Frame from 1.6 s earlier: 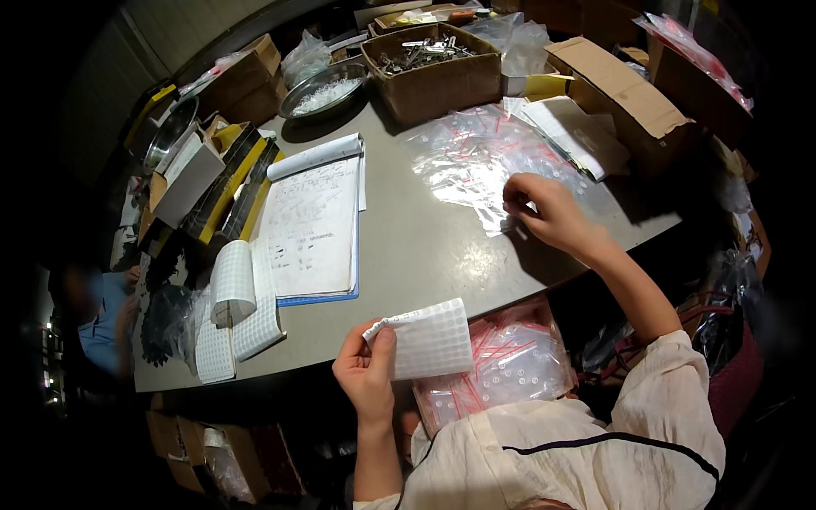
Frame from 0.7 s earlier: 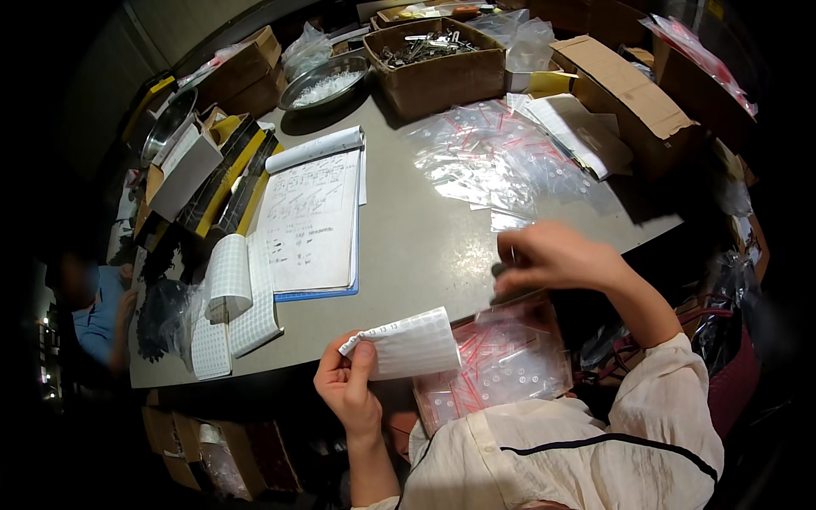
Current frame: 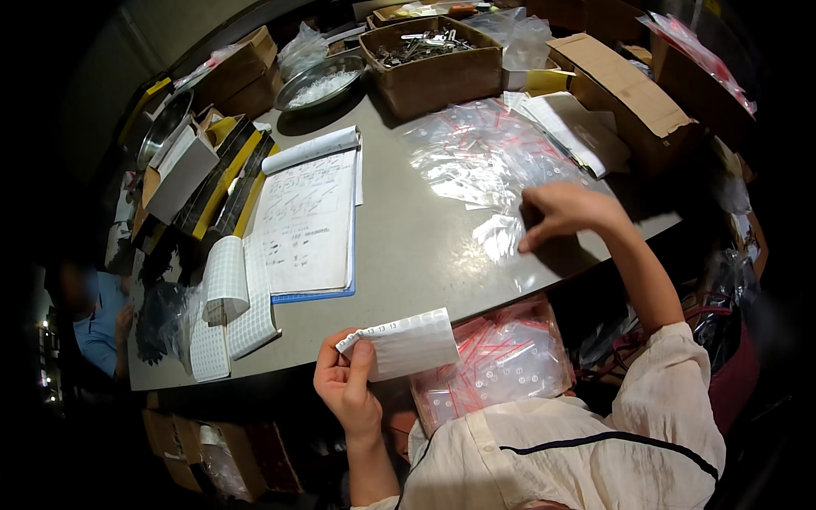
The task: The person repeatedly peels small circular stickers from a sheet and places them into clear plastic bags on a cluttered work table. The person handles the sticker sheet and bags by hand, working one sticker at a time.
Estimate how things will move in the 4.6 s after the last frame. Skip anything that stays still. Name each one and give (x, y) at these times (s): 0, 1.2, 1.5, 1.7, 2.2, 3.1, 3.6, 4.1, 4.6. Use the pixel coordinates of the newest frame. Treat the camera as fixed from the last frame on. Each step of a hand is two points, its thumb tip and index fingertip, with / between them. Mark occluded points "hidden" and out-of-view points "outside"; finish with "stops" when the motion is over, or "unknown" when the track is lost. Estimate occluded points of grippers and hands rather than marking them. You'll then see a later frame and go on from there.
white sticker sheet: (405, 346) (467, 350) (465, 346) (462, 345) (443, 336) (429, 316) (425, 315) (420, 314) (413, 315)
small clear zip bag: hidden hidden hidden hidden hidden (480, 195) (487, 244) hidden hidden
small clear zip bag: hidden hidden hidden hidden hidden hidden (476, 191) (489, 248) (509, 320)
left hand: (363, 342)/(358, 332) (434, 331)/(433, 323) (431, 323)/(430, 316) (430, 321)/(430, 315) (415, 307)/(418, 303) (372, 295)/(375, 293) (365, 299)/(370, 296) (356, 301)/(361, 298) (346, 302)/(351, 298)
right hand: (524, 250)/(537, 214) (488, 328)/(469, 314) (489, 325)/(466, 312) (486, 325)/(464, 312) (483, 332)/(466, 329) (494, 203)/(503, 194) (493, 255)/(496, 243) (502, 237)/(512, 215) (500, 296)/(507, 262)

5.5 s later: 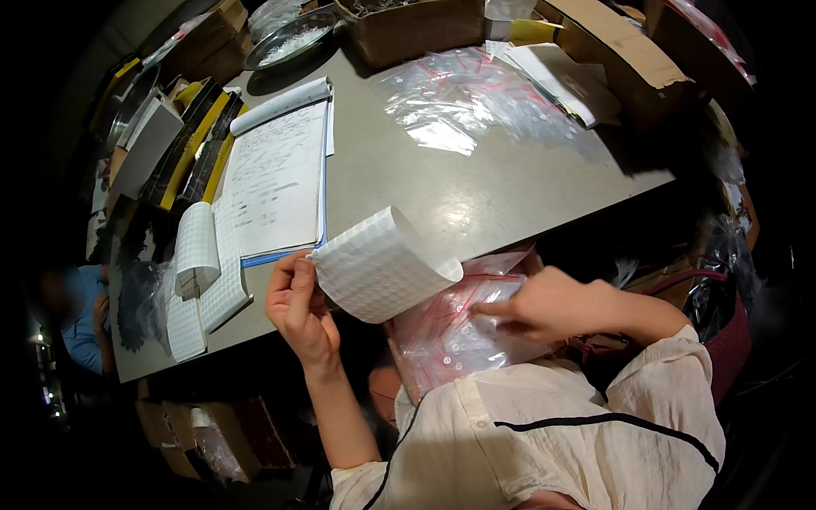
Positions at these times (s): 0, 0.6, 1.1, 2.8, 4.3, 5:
white sticker sheet: (379, 266) (387, 271) (388, 267) (435, 285) (445, 287) (435, 274)
left hand: (298, 263)/(306, 255) (311, 260)/(316, 256) (317, 258)/(320, 255) (380, 253)/(386, 250) (400, 248)/(403, 248) (384, 240)/(388, 240)
right hand: (511, 326)/(477, 305) (475, 235)/(466, 197) (473, 168)/(451, 152) (466, 180)/(471, 168) (459, 255)/(419, 229) (426, 192)/(418, 186)

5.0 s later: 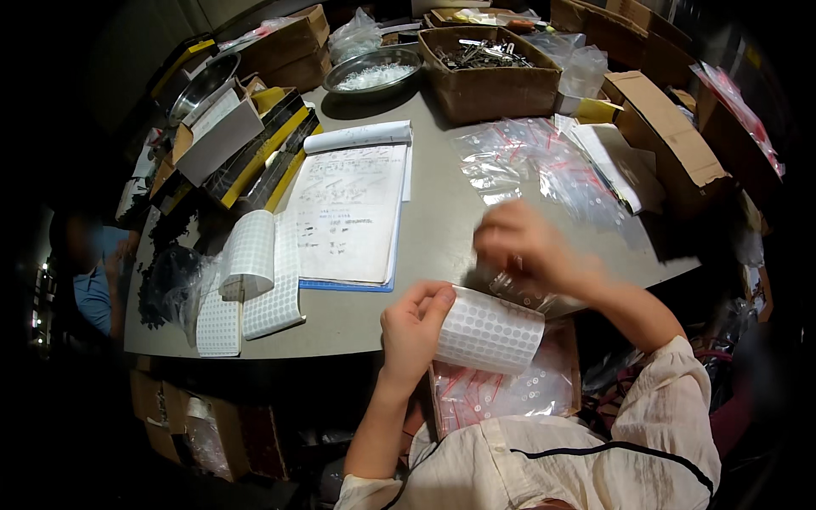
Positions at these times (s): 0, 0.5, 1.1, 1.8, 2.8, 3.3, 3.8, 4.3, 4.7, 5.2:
white sticker sheet: (490, 331) (474, 359) (395, 367) (448, 364) (501, 359) (495, 358) (502, 362) (504, 336) (475, 324) (460, 343)
small clear zip bag: hidden (505, 219) (502, 247) hidden hidden hidden hidden hidden hidden hidden
left hand: (451, 293)/(453, 292) (418, 317)/(424, 313) (325, 339)/(336, 334) (377, 358)/(382, 349) (478, 370)/(472, 351) (480, 357)/(479, 339) (482, 352)/(477, 340) (473, 319)/(467, 311) (441, 298)/(437, 293) (424, 322)/(418, 317)
right hand: (498, 258)/(495, 252) (538, 259)/(537, 248) (528, 251)/(540, 216) (501, 379)/(488, 352) (532, 361)/(516, 331) (523, 361)/(514, 334) (530, 350)/(531, 340) (542, 316)/(542, 306) (570, 256)/(592, 212) (536, 280)/(526, 240)

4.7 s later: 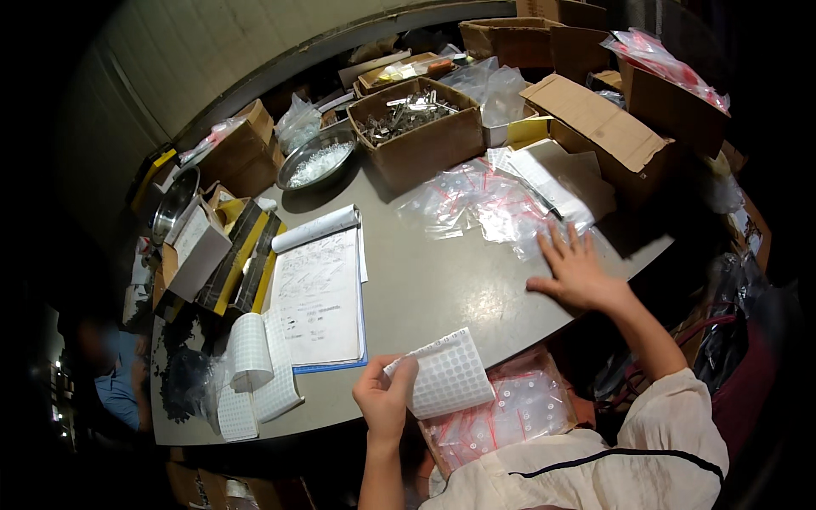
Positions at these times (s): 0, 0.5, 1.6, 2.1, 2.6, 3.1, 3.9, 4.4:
white sticker sheet: (445, 375) (433, 396) (443, 377) (401, 383) (391, 392) (403, 398) (467, 401) (428, 411)
small clear zip bag: hidden (505, 261) (507, 264) (490, 338) (491, 340) hidden hidden hidden
small clear zip bag: hidden (455, 306) (462, 305) (462, 305) (466, 304) (485, 337) stops
left hand: (408, 360)/(405, 356) (396, 385)/(391, 381) (404, 360)/(403, 359) (356, 375)/(356, 373) (345, 390)/(345, 388) (365, 397)/(361, 394) (450, 392)/(447, 388) (392, 405)/(388, 401)
right hand: (527, 284)/(540, 234) (487, 324)/(466, 292) (532, 267)/(532, 257) (490, 329)/(493, 305) (487, 294)/(483, 259) (517, 373)/(516, 329) (506, 378)/(496, 372) (507, 321)/(507, 306)

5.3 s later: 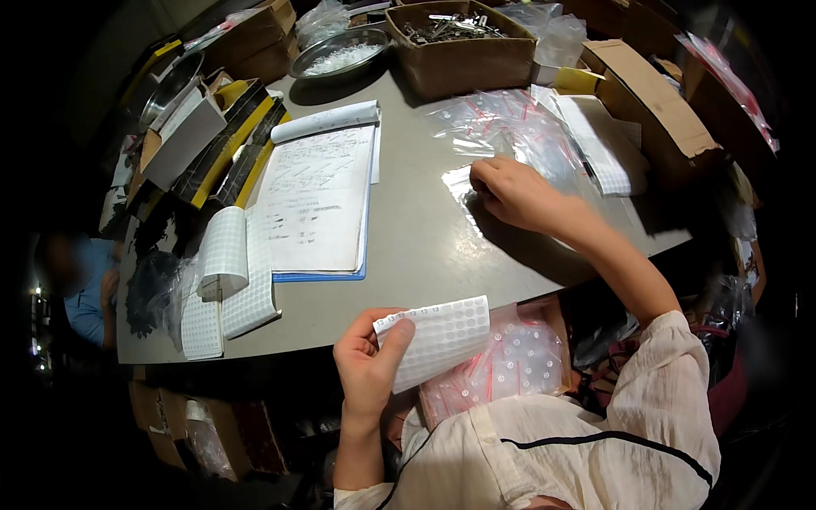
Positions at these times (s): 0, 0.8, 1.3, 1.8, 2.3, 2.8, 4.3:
white sticker sheet: (437, 339) (464, 334) (463, 332) (460, 321) (458, 325) (454, 321) (429, 349)
left hand: (406, 325)/(405, 314) (431, 320)/(445, 308) (433, 303)/(442, 296) (423, 292)/(432, 283) (421, 291)/(433, 287) (413, 288)/(428, 284) (366, 326)/(384, 321)
right hand: (488, 194)/(486, 184) (500, 302)/(495, 273) (485, 302)/(481, 292) (495, 191)/(503, 179) (505, 215)/(519, 199) (503, 141)/(501, 126) (543, 293)/(553, 233)

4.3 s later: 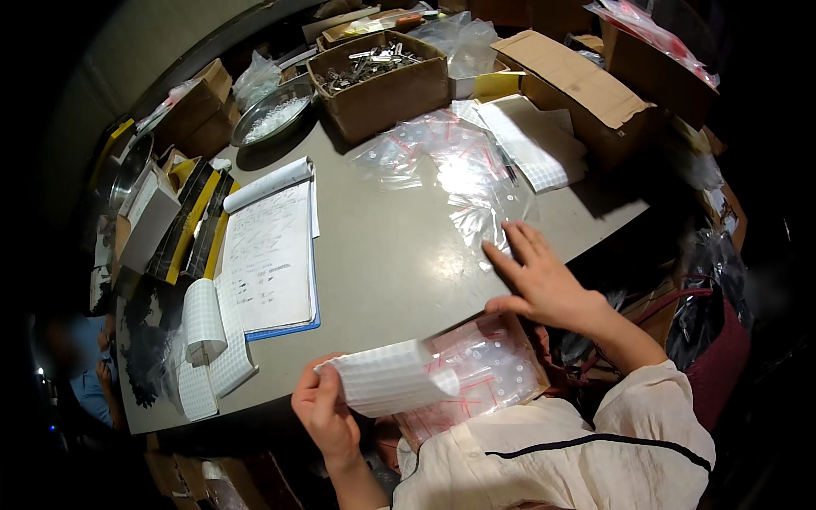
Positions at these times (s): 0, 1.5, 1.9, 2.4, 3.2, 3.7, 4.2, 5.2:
white sticker sheet: (386, 379) (418, 357) (399, 345) (356, 354) (336, 392) (411, 365) (421, 361) (378, 342)
small clear zip bag: (482, 233) (447, 272) (447, 272) (421, 295) hidden hidden hidden hidden
small clear zip bag: hidden hidden hidden hidden hidden hidden (460, 190) (470, 209)
left hand: (324, 367)/(341, 360) (363, 344)/(367, 345) (336, 345)/(339, 345) (283, 358)/(293, 356) (268, 382)/(275, 373) (368, 356)/(372, 357) (392, 328)/(399, 313) (323, 326)/(331, 314)
right hand: (496, 304)/(493, 244) (474, 231)/(478, 214) (523, 198)/(529, 179) (466, 309)/(437, 268) (447, 422)/(419, 406) (430, 328)/(418, 310) (421, 325)/(406, 318) (496, 212)/(497, 207)

